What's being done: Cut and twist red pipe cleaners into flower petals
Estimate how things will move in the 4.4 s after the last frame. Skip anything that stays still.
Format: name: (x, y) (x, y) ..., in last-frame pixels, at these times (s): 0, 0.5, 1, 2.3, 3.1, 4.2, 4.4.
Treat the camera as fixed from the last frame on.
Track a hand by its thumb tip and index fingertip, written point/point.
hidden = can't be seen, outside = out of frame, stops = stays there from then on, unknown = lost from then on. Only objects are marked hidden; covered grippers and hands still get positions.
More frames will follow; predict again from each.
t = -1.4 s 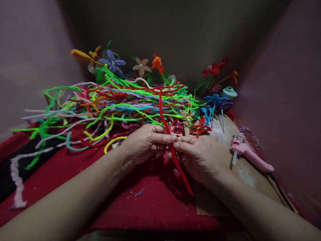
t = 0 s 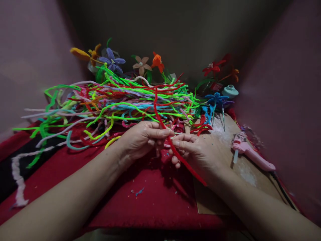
red pipe cleaner: (169, 138) (174, 128) (175, 127) (172, 127) (167, 125) stops
left hand: (173, 132)/(172, 136) (173, 127)/(172, 127) (174, 128)/(168, 128) (177, 134)/(174, 137) (176, 129)/(170, 131) (177, 130)/(173, 133) (180, 134)/(174, 138)
right hand: (173, 142)/(173, 143) (182, 131)/(182, 131) (183, 128)/(182, 128) (170, 148)/(166, 154) (173, 143)/(169, 144) (172, 146)/(171, 146) (174, 144)/(172, 146)

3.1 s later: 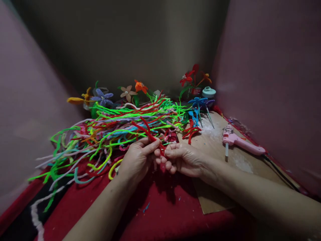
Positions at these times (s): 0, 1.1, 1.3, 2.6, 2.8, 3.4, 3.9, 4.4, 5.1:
red pipe cleaner: (155, 141) (155, 140) (156, 139) (156, 139) (157, 142) (160, 143) (164, 144) (164, 144) (166, 148)
left hand: (163, 142)/(159, 145) (163, 142)/(161, 146) (167, 146)/(164, 150) (164, 143)/(161, 147) (161, 142)/(157, 144) (165, 144)/(162, 148) (163, 146)/(167, 144) (160, 148)/(168, 143) (162, 154)/(161, 159)
right hand: (164, 154)/(161, 156) (162, 157)/(163, 157) (164, 155)/(164, 157) (162, 152)/(166, 157) (163, 153)/(165, 157) (163, 151)/(165, 156) (166, 149)/(168, 151) (165, 149)/(169, 153) (165, 154)/(168, 160)

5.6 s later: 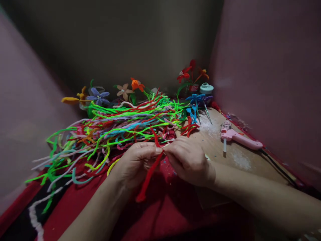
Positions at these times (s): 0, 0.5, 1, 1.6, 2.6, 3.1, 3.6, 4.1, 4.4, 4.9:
red pipe cleaner: (157, 159) (163, 143) (157, 138) (160, 140) (162, 151) (163, 155) (166, 162) (162, 152) (162, 150) (162, 155)
left hand: (162, 150)/(157, 157) (162, 148)/(162, 152) (161, 145)/(157, 152) (158, 148)/(156, 156) (161, 149)/(160, 158) (163, 147)/(159, 156) (165, 148)/(163, 153) (160, 146)/(160, 151) (162, 143)/(160, 145) (165, 146)/(163, 154)
right hand: (168, 153)/(164, 157) (165, 149)/(166, 154) (163, 150)/(163, 154) (165, 151)/(166, 156) (163, 156)/(167, 159) (160, 155)/(162, 162) (160, 159)/(159, 164) (161, 159)/(163, 163) (160, 159)/(161, 164) (160, 161)/(160, 166)

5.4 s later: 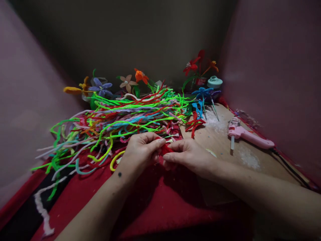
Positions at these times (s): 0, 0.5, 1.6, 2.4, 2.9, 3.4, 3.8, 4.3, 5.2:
red pipe cleaner: (165, 151) (167, 157) (173, 137) (175, 140) (175, 141) (172, 139) (171, 142) stops
left hand: (168, 141)/(164, 147) (170, 142)/(165, 149) (174, 141)/(172, 151) (171, 144)/(175, 142) (171, 146)/(178, 146) (171, 145)/(172, 147) (165, 148)/(166, 153) (165, 155)/(166, 160) (169, 148)/(168, 137)
right hand: (165, 157)/(167, 165) (165, 154)/(172, 161) (170, 136)/(173, 141) (173, 133)/(177, 135) (172, 136)/(177, 139) (172, 144)/(174, 143) (173, 150)/(174, 147) (171, 154)/(174, 153) (171, 150)/(176, 148)

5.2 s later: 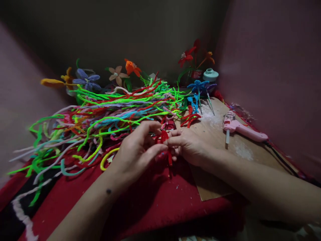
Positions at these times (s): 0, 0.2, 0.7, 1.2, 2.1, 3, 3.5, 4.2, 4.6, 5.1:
red pipe cleaner: (165, 141) (163, 139) (165, 138) (165, 139) (160, 129) (164, 129) (163, 128) (165, 136) (166, 138) (166, 139)
left hand: (163, 145)/(161, 133) (163, 142)/(156, 139) (167, 147)/(160, 148) (167, 150)/(164, 145) (158, 136)/(156, 141) (162, 141)/(163, 141) (162, 138)/(162, 135) (165, 143)/(167, 142) (166, 147)/(167, 148) (163, 147)/(164, 154)
right hand: (165, 146)/(170, 144) (164, 145)/(167, 143) (162, 141)/(163, 145) (163, 136)/(166, 137) (161, 139)/(164, 139) (161, 140)/(164, 143) (163, 133)/(165, 144) (164, 129)/(165, 138) (164, 130)/(168, 139) (165, 129)/(171, 135)

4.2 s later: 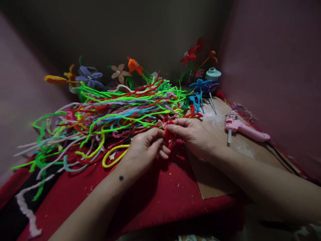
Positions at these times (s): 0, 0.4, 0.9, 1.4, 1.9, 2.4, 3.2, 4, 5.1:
red pipe cleaner: (168, 133) (169, 136) (169, 137) (169, 133) (165, 132) (161, 142) (164, 141) (163, 137) (166, 130)
left hand: (168, 140)/(170, 140) (169, 145)/(169, 146) (166, 145)/(166, 151) (171, 141)/(168, 148) (165, 132)/(164, 128) (164, 133)/(162, 140) (166, 139)/(162, 147) (165, 140)/(164, 147) (161, 132)/(161, 137)
right hand: (167, 127)/(167, 135) (167, 127)/(171, 136) (168, 126)/(174, 133) (169, 127)/(170, 134) (163, 141)/(165, 144) (160, 148)/(161, 153) (162, 153)/(161, 158) (161, 150)/(162, 156) (164, 137)/(171, 142)

